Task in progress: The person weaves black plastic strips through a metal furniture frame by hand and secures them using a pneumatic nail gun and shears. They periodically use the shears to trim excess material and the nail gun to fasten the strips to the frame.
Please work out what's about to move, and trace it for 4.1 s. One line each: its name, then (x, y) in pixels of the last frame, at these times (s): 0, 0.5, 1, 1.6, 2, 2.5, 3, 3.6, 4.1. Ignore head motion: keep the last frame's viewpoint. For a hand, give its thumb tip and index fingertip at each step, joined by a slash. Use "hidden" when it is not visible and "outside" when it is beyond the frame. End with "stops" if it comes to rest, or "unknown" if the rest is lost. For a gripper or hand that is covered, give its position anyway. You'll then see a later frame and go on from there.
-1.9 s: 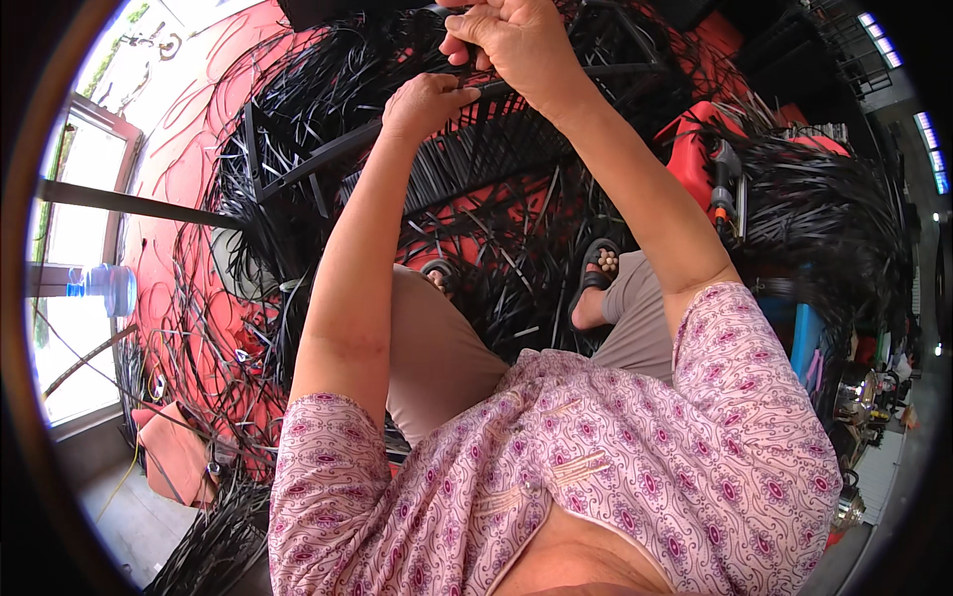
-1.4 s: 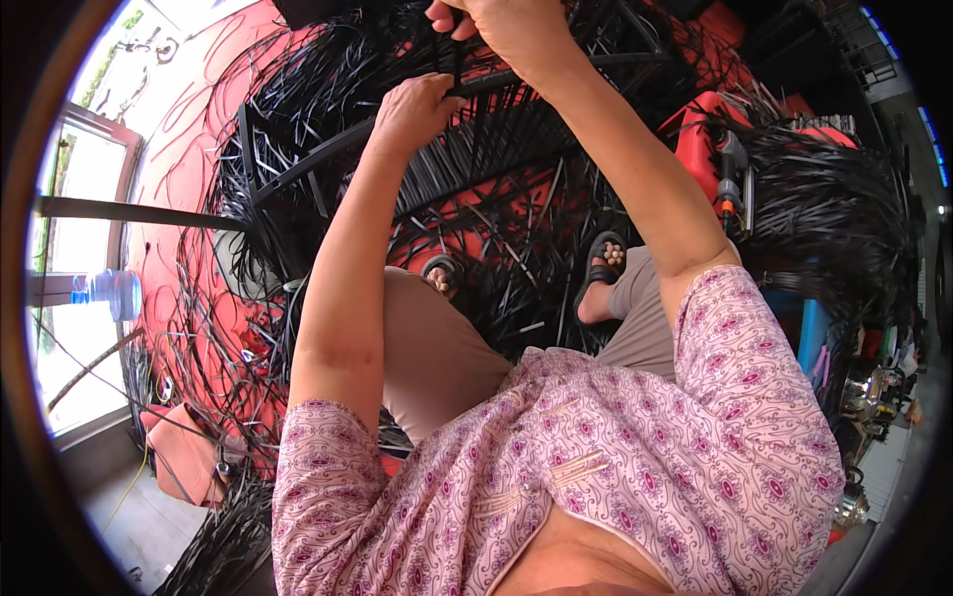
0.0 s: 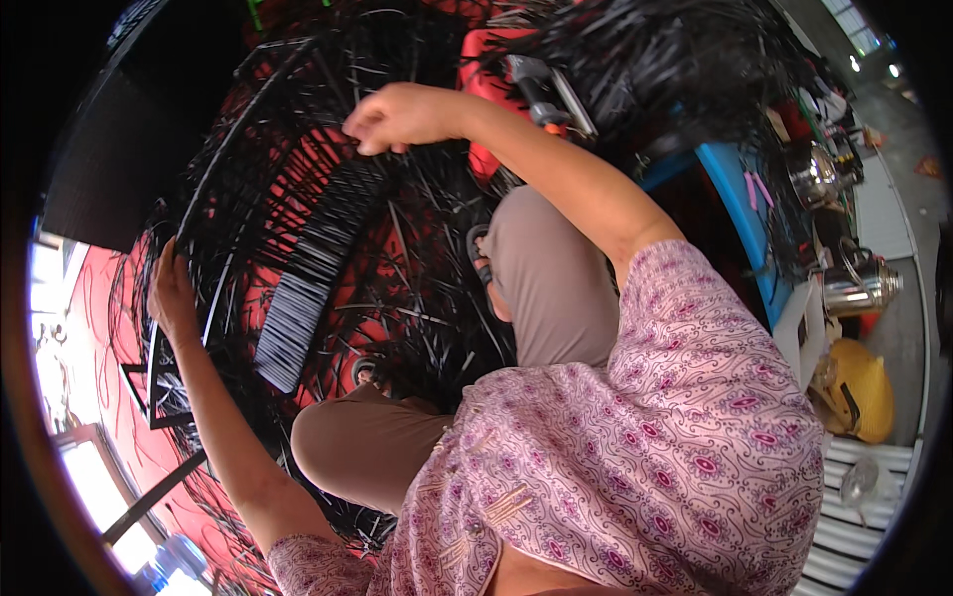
black metal furniture frame with woven strips: (268, 223) (293, 226) (296, 231) (295, 229) (293, 234) (274, 254) (254, 256) (237, 270) (231, 273)
black plastic weaving strip: hidden hidden hidden (672, 145) (679, 151) (668, 53) (215, 239) (220, 249) (163, 245)
left hand: (175, 258)/(169, 239) (196, 270)/(187, 260) (200, 271)/(192, 260) (203, 268)/(194, 256) (205, 269)/(192, 259) (205, 262)/(190, 255) (206, 249)/(193, 243) (185, 234)/(187, 259) (191, 241)/(188, 248)
right hand: (359, 144)/(352, 133) (671, 166)/(668, 169) (673, 141)/(670, 138) (686, 156)/(686, 149) (693, 156)/(695, 151) (690, 55)/(695, 49) (268, 236)/(254, 225) (283, 281)/(264, 265) (133, 226)/(126, 186)

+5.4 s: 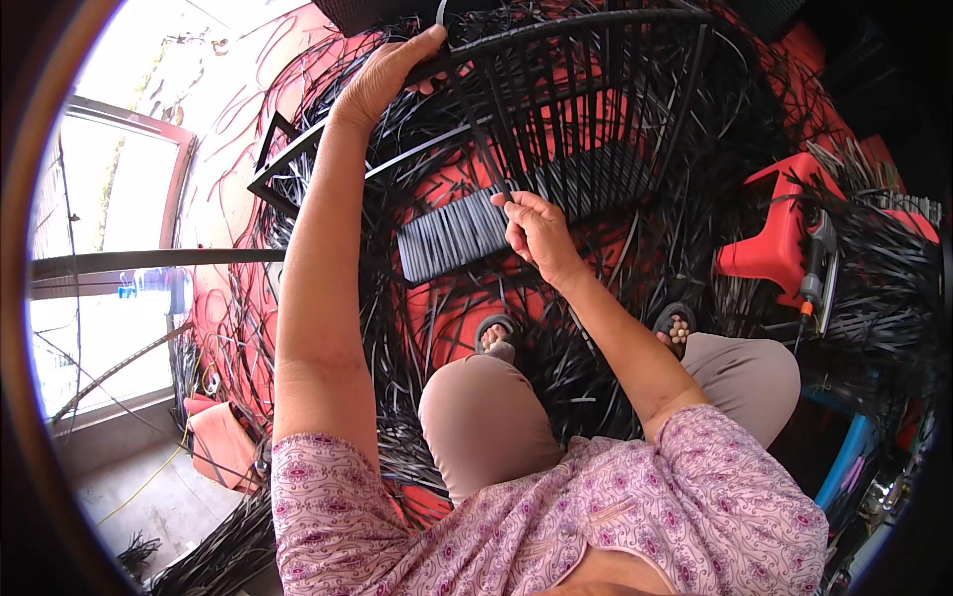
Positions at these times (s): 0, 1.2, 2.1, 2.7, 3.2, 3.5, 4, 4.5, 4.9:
black metal furniture frame with woven strips: (491, 134) (485, 132) (488, 133) (514, 144) (499, 134) (494, 136) (488, 139) (483, 143) (479, 142)
grey pneumatic nail gun: (817, 261) (817, 261) (817, 261) (817, 261) (817, 249) (824, 239) (660, 109) (519, 120) (512, 121)
black plastic weaving strip: (474, 127) (439, 62) (441, 61) (410, 30) (433, 53) (450, 85) (452, 72) (452, 53) (450, 53)
left hand: (436, 35)/(445, 66) (431, 55)/(437, 52) (432, 56)/(430, 49) (411, 55)/(417, 48) (426, 58)/(424, 56) (433, 56)/(428, 47) (440, 58)/(433, 48) (442, 66)/(436, 55) (441, 63)/(439, 55)
right hand: (509, 204)/(493, 208) (446, 73)/(439, 91) (446, 72)/(440, 88) (634, 136)/(648, 110) (808, 257)/(826, 250) (818, 254)/(838, 244) (692, 157)/(689, 89) (574, 136)/(536, 86) (567, 130)/(530, 86)

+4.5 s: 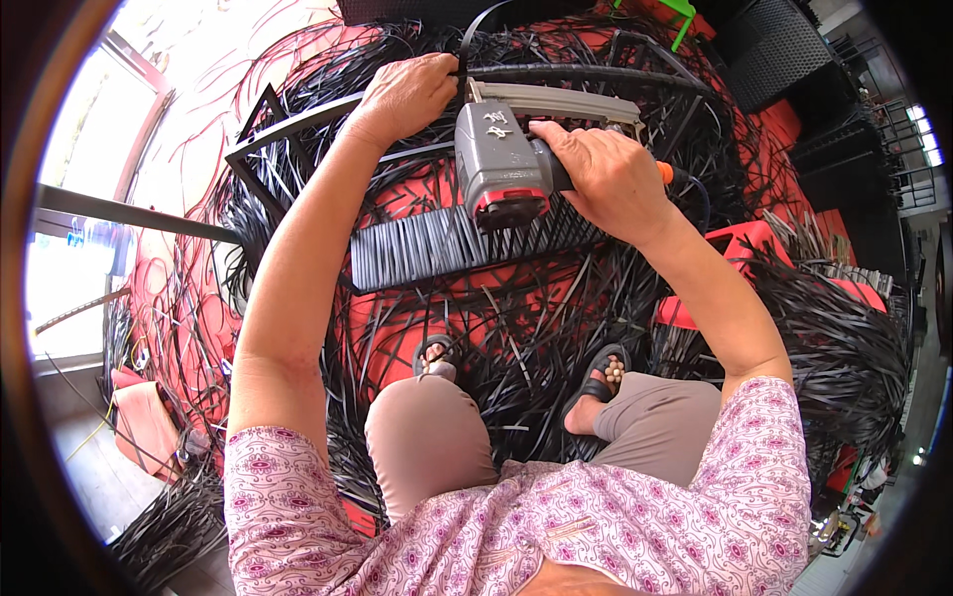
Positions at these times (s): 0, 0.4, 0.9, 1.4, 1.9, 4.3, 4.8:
black metal furniture frame with woven strips: (469, 167) (465, 165) (465, 164) (471, 167) (484, 176) (462, 173) (462, 188)
grey pneumatic nail gun: (524, 156) (516, 156) (514, 153) (594, 168) (769, 314) (761, 311) (761, 311)
black plastic weaving strip: (463, 72) (462, 70) (459, 70) (456, 96) (465, 69) (473, 172) (486, 214)
left hand: (451, 81)/(447, 69) (451, 79)/(450, 69) (451, 80)/(445, 66) (448, 79)/(445, 67) (461, 110)/(447, 86) (454, 93)/(455, 70) (465, 50)/(449, 45)
right hand: (563, 179)/(544, 127) (557, 173)/(537, 125) (558, 174)/(537, 124) (622, 204)/(628, 148) (762, 319)/(777, 314) (489, 239)/(494, 224) (502, 243)/(489, 243)

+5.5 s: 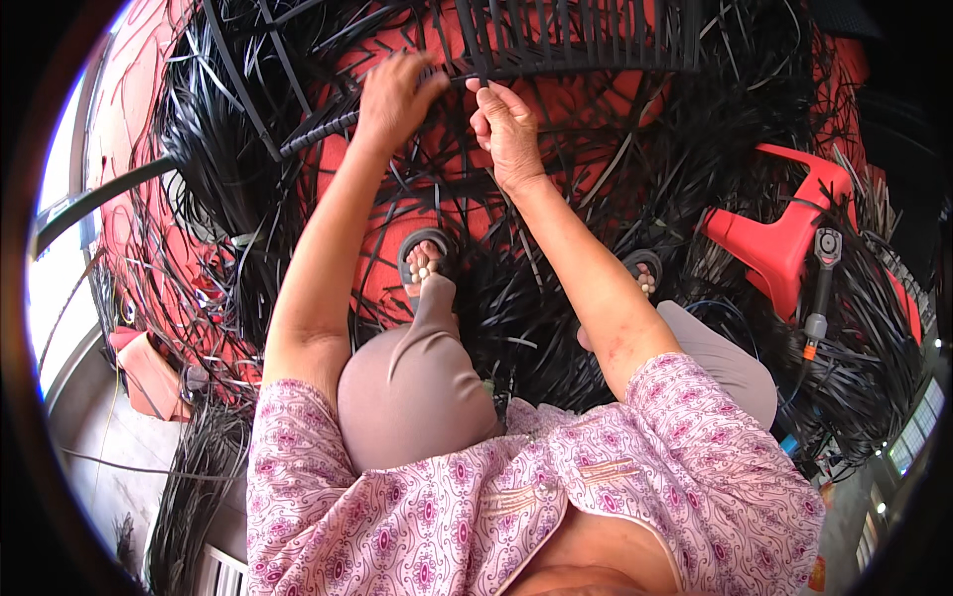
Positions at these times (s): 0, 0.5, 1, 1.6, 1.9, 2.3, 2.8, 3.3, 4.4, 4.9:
black metal furniture frame with woven strips: (454, 37) (468, 9) (462, 14) outside (530, 258) (539, 400) (487, 267) (488, 215) (455, 210) (389, 198)
black plastic weaving strip: (479, 72) (477, 67) (474, 71) outside hidden (630, 539) (521, 464) (534, 424) (476, 197) (471, 138)
left hand: (445, 69)/(433, 48) (452, 62)/(442, 44) (453, 64)/(436, 50) outside unknown
right hand: (482, 91)/(468, 88) (483, 88)/(470, 85) (477, 80)/(466, 78) outside unknown

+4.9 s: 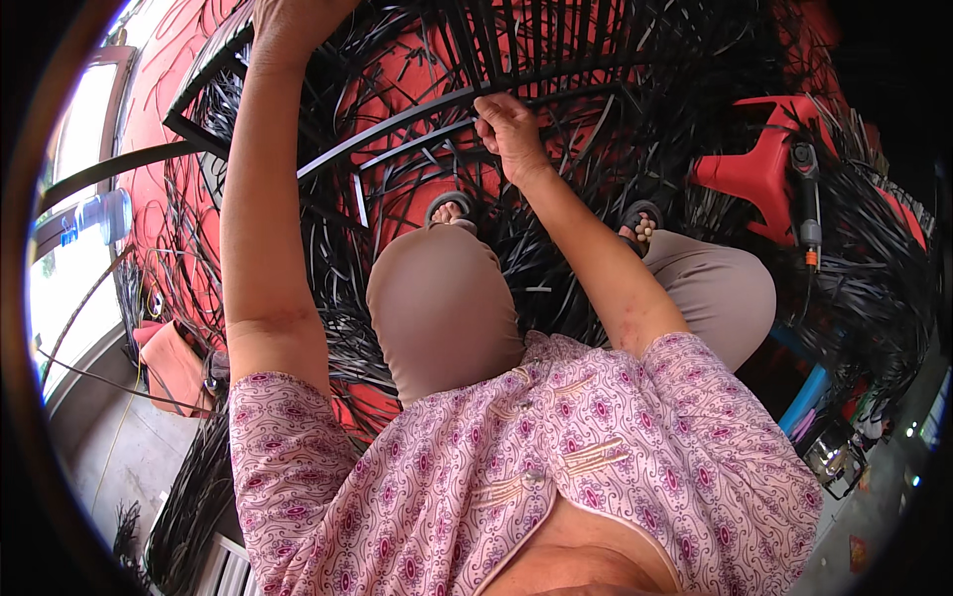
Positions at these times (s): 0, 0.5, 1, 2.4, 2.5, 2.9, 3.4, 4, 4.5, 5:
black metal furniture frame with woven strips: (424, 82) (430, 68) (441, 44) (464, 37) (461, 34) (462, 31) (461, 33) (459, 36) (460, 39) (462, 31)
black plastic weaving strip: (476, 82) (463, 57) (441, 20) (457, 17) stops
left hand: outside (428, 40)/(413, 31) (441, 28)/(433, 25) (455, 21)/(446, 28) (456, 22)/(447, 27) (455, 21)/(447, 28) (455, 20)/(449, 28) (450, 17)/(450, 29) (447, 15)/(447, 21) (452, 29)/(456, 17)
right hand: (478, 102)/(480, 109) (467, 75)/(470, 84) (450, 31)/(448, 34) (462, 26)/(458, 27) (462, 27)/(458, 28) (462, 27)/(455, 27) (460, 30)/(456, 31) (459, 26)/(457, 26) (454, 16)/(457, 12) (463, 24)/(459, 40)

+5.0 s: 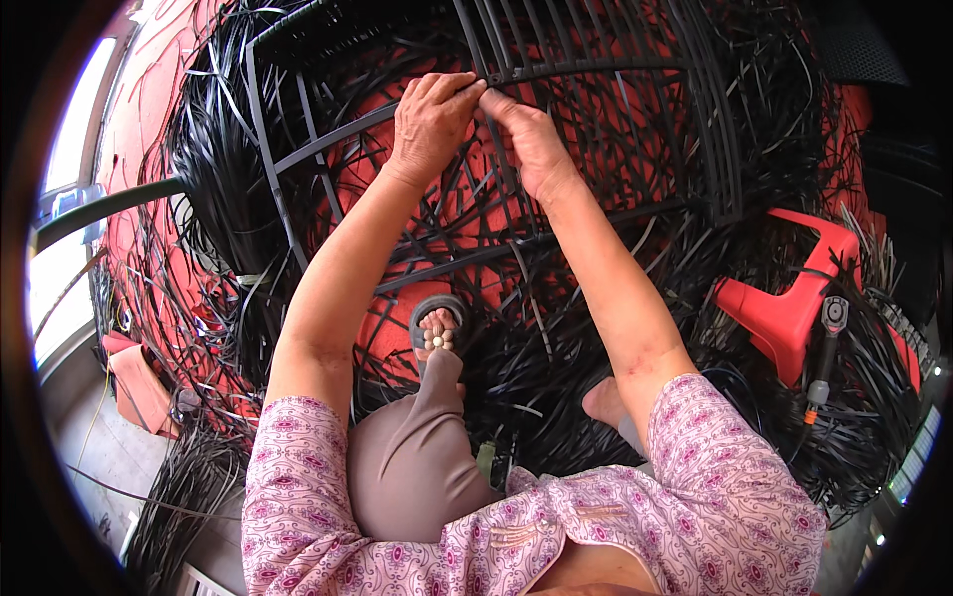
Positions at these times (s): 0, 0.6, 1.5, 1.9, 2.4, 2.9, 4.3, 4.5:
black metal furniture frame with woven strips: (488, 107) (485, 109) (482, 113) (482, 113) (481, 114) (478, 116) (479, 121) (483, 128)
black plastic weaving strip: (482, 82) (481, 81) (469, 98) (467, 88) (477, 81) (470, 91) (457, 95) (459, 85)
left hand: (475, 101)/(483, 83) (474, 73)/(475, 91) (457, 103)/(473, 72) (455, 72)/(458, 77) (467, 73)/(466, 92) (458, 93)/(464, 78) (450, 94)/(438, 91) (439, 92)/(433, 94)
right hand: (492, 97)/(481, 117) (478, 82)/(473, 83) (470, 110)/(467, 123) (469, 100)/(465, 105) (470, 76)/(463, 70) (491, 97)/(479, 113) (462, 104)/(458, 114) (519, 133)/(515, 134)

